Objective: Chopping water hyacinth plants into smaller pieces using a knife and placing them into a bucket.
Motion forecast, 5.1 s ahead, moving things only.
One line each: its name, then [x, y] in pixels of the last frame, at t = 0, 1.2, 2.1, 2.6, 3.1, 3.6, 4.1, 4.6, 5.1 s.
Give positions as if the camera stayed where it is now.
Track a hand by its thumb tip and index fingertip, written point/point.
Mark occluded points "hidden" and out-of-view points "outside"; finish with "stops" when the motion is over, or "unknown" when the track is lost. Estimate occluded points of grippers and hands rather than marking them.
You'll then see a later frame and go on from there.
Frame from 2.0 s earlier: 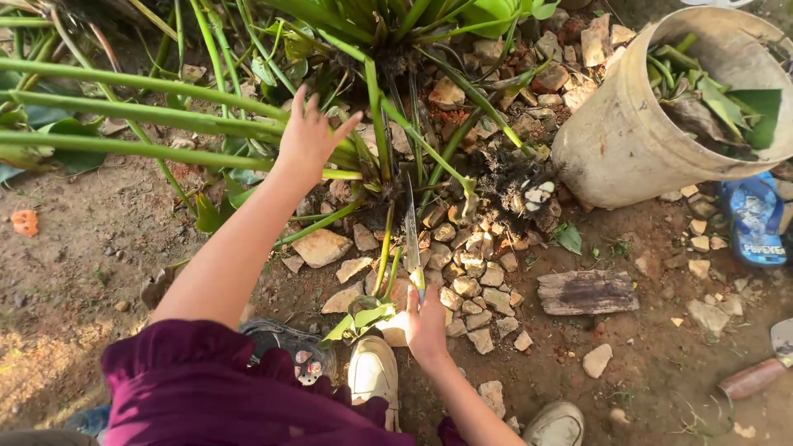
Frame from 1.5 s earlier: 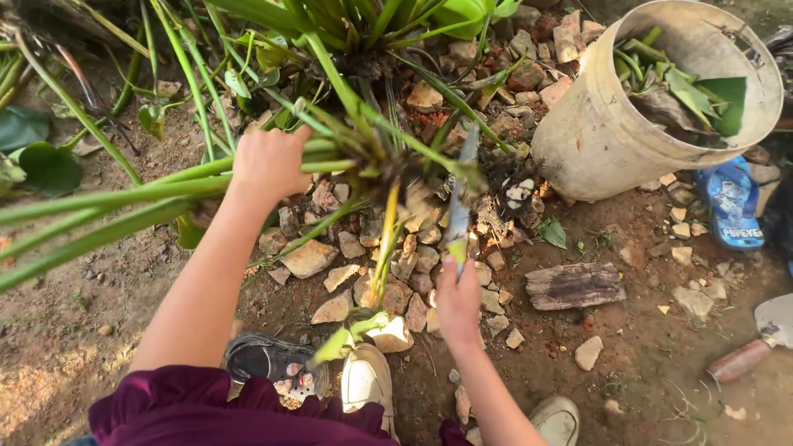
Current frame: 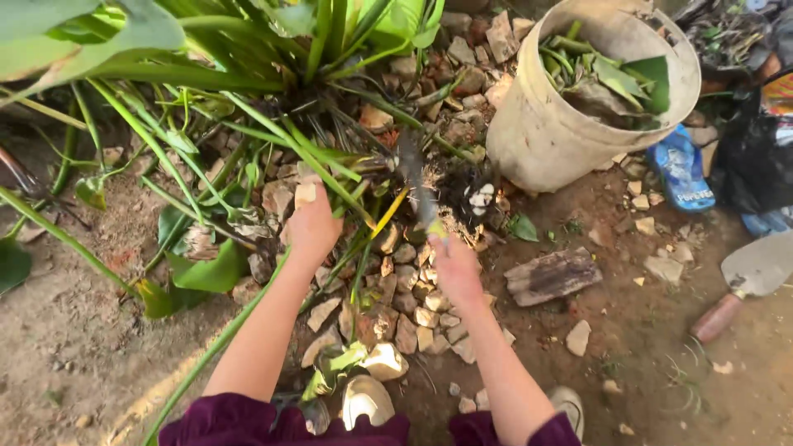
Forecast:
knife with yellow-green handle: [424, 198] [621, 209] [649, 338] [631, 335] [630, 390] [642, 364] [635, 400] [618, 345] [604, 332]
water hyacinth plant with long green stalks: [291, 242] [307, 386] [560, 353] [563, 321] [551, 345] [544, 358] [522, 341] [526, 339] [534, 339]
left hand: [338, 220]/[312, 178] [355, 282]/[308, 235] [563, 332]/[574, 268] [555, 329]/[564, 255] [557, 334]/[554, 300] [562, 344]/[553, 300] [540, 316]/[545, 278] [547, 318]/[553, 282] [546, 315]/[555, 277]
right hand: [437, 233]/[435, 244] [684, 246]/[698, 231] [659, 385]/[660, 393] [637, 383]/[646, 395] [629, 404]/[638, 411] [659, 416]/[663, 422] outside [631, 400]/[642, 406] [613, 384]/[626, 393]

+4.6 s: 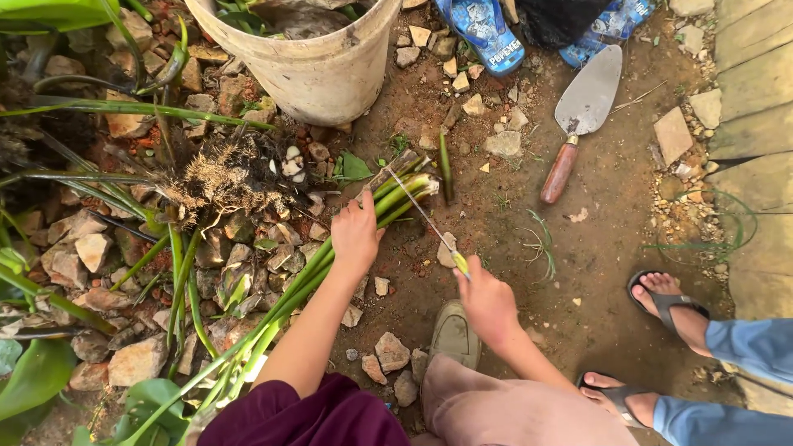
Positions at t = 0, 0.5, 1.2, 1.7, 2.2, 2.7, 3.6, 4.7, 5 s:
knife with yellow-green handle: [435, 229] [423, 222] [427, 237] [400, 197] [413, 218] [409, 213] [416, 235] [400, 224] [394, 220]
water hyacinth plant with long green stalks: [295, 295] [300, 297] [289, 305] [292, 304] [295, 303] [290, 306] [295, 302] [288, 311] [284, 304]
right hand: [460, 274]/[473, 273] [446, 266]/[459, 268] [450, 284]/[466, 288] [416, 231]/[432, 236] [430, 257]/[447, 256] [421, 246]/[436, 246] [436, 276]/[452, 276] [415, 261]/[429, 264] [407, 255]/[423, 259]

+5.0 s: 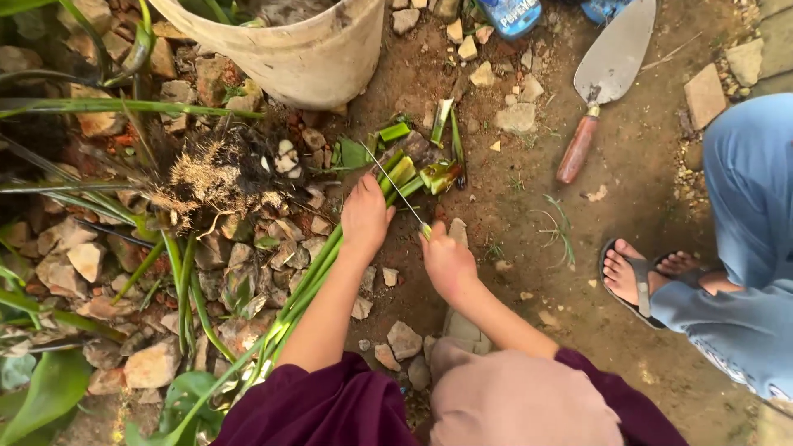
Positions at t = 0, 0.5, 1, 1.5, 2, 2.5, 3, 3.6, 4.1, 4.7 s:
knife with yellow-green handle: [404, 201] [392, 189] [444, 162] [410, 179] [412, 182] [421, 203] [425, 215] [393, 179] [389, 178] [386, 177]
water hyacinth plant with long green stalks: [300, 295] [303, 288] [311, 275] [306, 276] [311, 278] [320, 282] [317, 285] [328, 280] [320, 289] [315, 298]
left hand: [391, 212]/[372, 191] [391, 211]/[367, 184] [410, 189]/[389, 164] [402, 208]/[371, 166] [371, 205]/[361, 186] [398, 214]/[375, 177] [395, 206]/[377, 177] [393, 213]/[383, 183] [377, 213]/[362, 194] [376, 217]/[369, 207]
right hand: [420, 237]/[436, 239] [418, 224]/[432, 224] [453, 204]/[467, 209] [434, 218]/[450, 219] [433, 221]/[449, 223] [445, 246]/[460, 240] [451, 256]/[468, 259] [428, 224]/[434, 221] [414, 214]/[429, 213] [410, 214]/[426, 214]

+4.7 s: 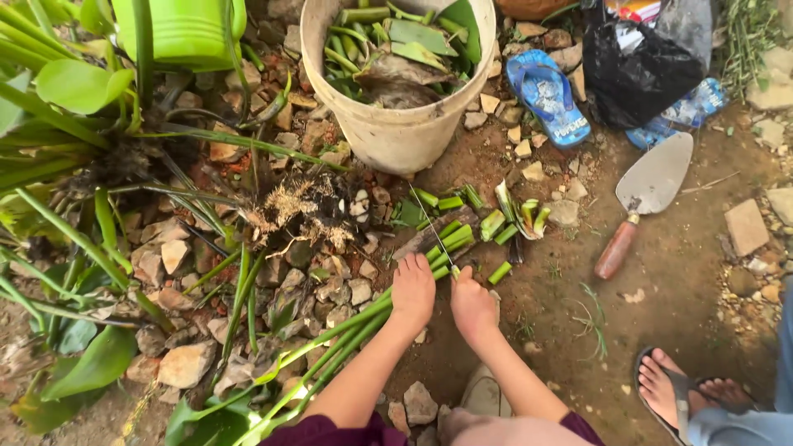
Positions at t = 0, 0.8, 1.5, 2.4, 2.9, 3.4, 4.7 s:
knife with yellow-green handle: [439, 240] [450, 253] [464, 257] [479, 271] [465, 286] [453, 276] [491, 246]
left hand: [421, 274]/[417, 263] [434, 274]/[417, 235] [437, 280]/[416, 240] [429, 281]/[431, 245] [428, 274]/[423, 247] [428, 275]/[425, 250] [430, 259]/[425, 236]
right hand: [454, 279]/[468, 283] [466, 291]/[482, 291] [472, 287]/[488, 288] [486, 312]/[501, 320] [484, 327]/[500, 330] [469, 315]/[487, 314] [495, 287]/[505, 294]

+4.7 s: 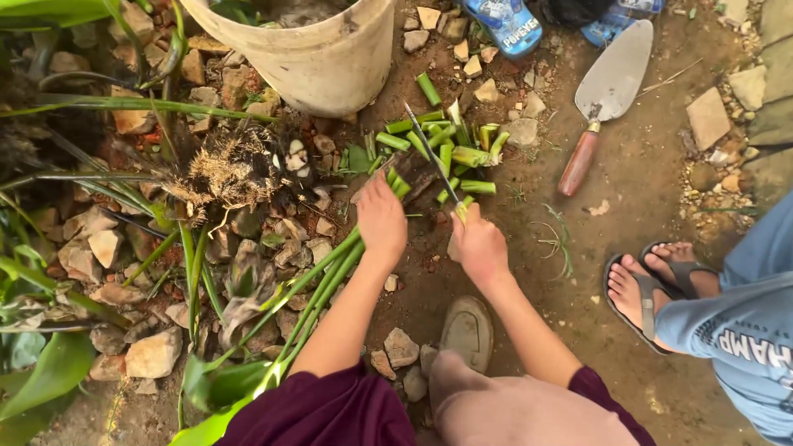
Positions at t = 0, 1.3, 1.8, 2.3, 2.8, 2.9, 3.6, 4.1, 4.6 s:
knife with yellow-green handle: [442, 173] [430, 215] [426, 218] [409, 200] [412, 204] [414, 205] [453, 188] [425, 192] [433, 203]
water hyacinth plant with long green stalks: [316, 285] [310, 290] [319, 286] [319, 280] [314, 280] [315, 279] [324, 276] [310, 271] [326, 272]
left hand: [383, 199]/[373, 175] [378, 223]/[380, 179] [390, 211]/[384, 188] [393, 212]/[388, 186] [391, 211]/[387, 191] [391, 211]/[386, 192] [387, 201]/[386, 176] [400, 226]/[363, 185] [393, 213]/[394, 180]
right hand: [451, 215]/[463, 221] [449, 252]/[470, 236] [450, 255]/[467, 245] [430, 232]/[448, 229] [430, 239]/[445, 242] [435, 239]/[448, 235] [459, 224]/[474, 228] [446, 232]/[463, 233] [452, 244]/[467, 241]

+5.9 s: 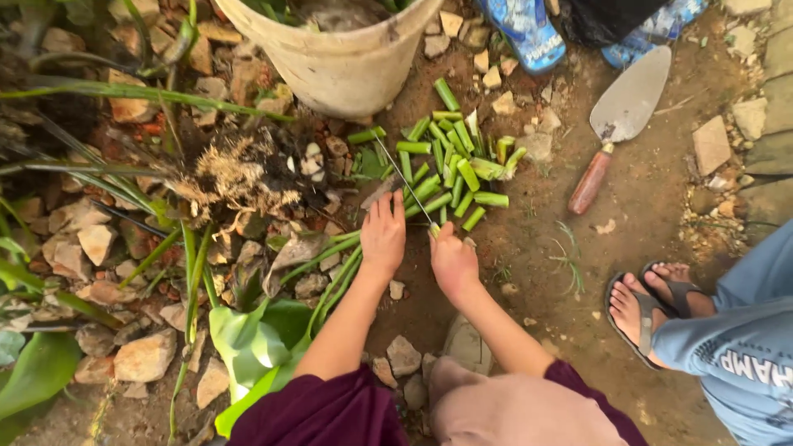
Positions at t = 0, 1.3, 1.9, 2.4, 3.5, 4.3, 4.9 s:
knife with yellow-green handle: [415, 198] [425, 202] [434, 213] [423, 200] [435, 197] [428, 209] [430, 215]
water hyacinth plant with long green stalks: [328, 273] [335, 278] [342, 275] [344, 271] [331, 279] [341, 279] [347, 265]
left hand: [392, 220]/[395, 189] [387, 223]/[384, 197] [398, 216]/[397, 187] [401, 214]/[398, 188] [390, 215]/[386, 190] [385, 245]/[388, 200] [408, 219]/[402, 198]
right hand: [431, 234]/[446, 237] [446, 241]/[462, 243] [457, 257]/[473, 259] [443, 243]/[458, 244] [447, 232]/[461, 233] [447, 247]/[464, 250] [449, 253]/[466, 255]

